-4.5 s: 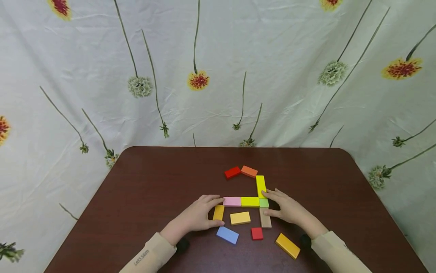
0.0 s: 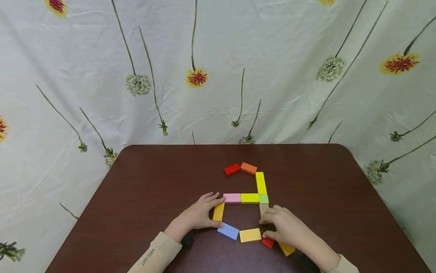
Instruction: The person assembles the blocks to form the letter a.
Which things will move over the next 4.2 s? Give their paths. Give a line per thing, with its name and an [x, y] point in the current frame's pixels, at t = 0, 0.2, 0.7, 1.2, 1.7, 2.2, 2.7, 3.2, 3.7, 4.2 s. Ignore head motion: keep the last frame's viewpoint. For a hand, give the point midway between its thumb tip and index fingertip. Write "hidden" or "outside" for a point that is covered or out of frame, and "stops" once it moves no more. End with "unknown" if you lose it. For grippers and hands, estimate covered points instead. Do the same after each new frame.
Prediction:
small red square block: [268, 242] [268, 240] [270, 241] [259, 218] [255, 220] [254, 219] [254, 219] [254, 219] [255, 222] [259, 224]
right hand: [251, 231] [255, 239] [256, 240] [246, 219] [242, 221] [244, 232] [244, 237] [244, 233] [244, 219] [246, 226]

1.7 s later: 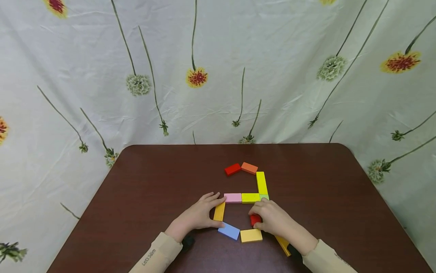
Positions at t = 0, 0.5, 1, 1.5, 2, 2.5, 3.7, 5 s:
golden orange rectangular block: [284, 246] [284, 246] [284, 246] [284, 246] [284, 246] [284, 246] [281, 236] [276, 232]
right hand: [242, 221] [245, 232] [245, 237] [244, 233] [245, 219] [246, 226] [268, 238] [262, 219]

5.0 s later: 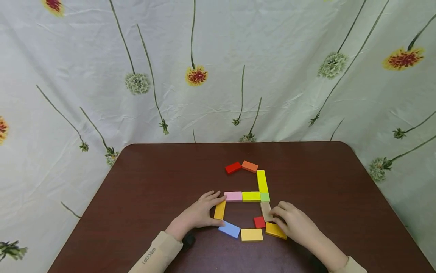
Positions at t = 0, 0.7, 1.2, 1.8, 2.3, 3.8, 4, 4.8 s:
right hand: [262, 218] [258, 213] [259, 211] [257, 200] stops

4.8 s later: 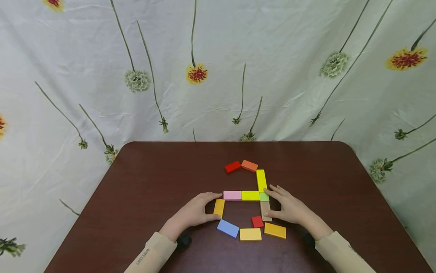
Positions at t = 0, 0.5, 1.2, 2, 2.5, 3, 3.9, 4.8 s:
left hand: [213, 205] [209, 208] [208, 206] [218, 227] [216, 227] [215, 227] [233, 230] [239, 235]

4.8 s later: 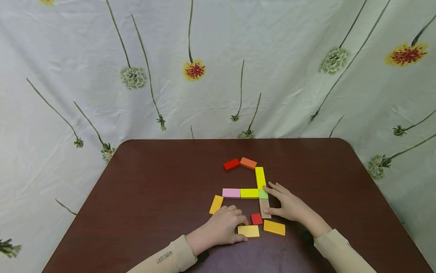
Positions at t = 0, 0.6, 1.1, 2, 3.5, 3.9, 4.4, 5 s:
left hand: [238, 233] [236, 233] [237, 231] [249, 218] [216, 192] [214, 204] [215, 206] unknown

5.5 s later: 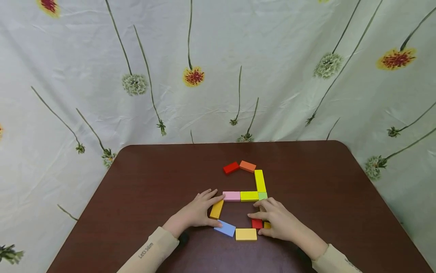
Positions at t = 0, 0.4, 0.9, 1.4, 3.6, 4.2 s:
right hand: [244, 223] [243, 225] [243, 225] [249, 217] [259, 214] [259, 214]

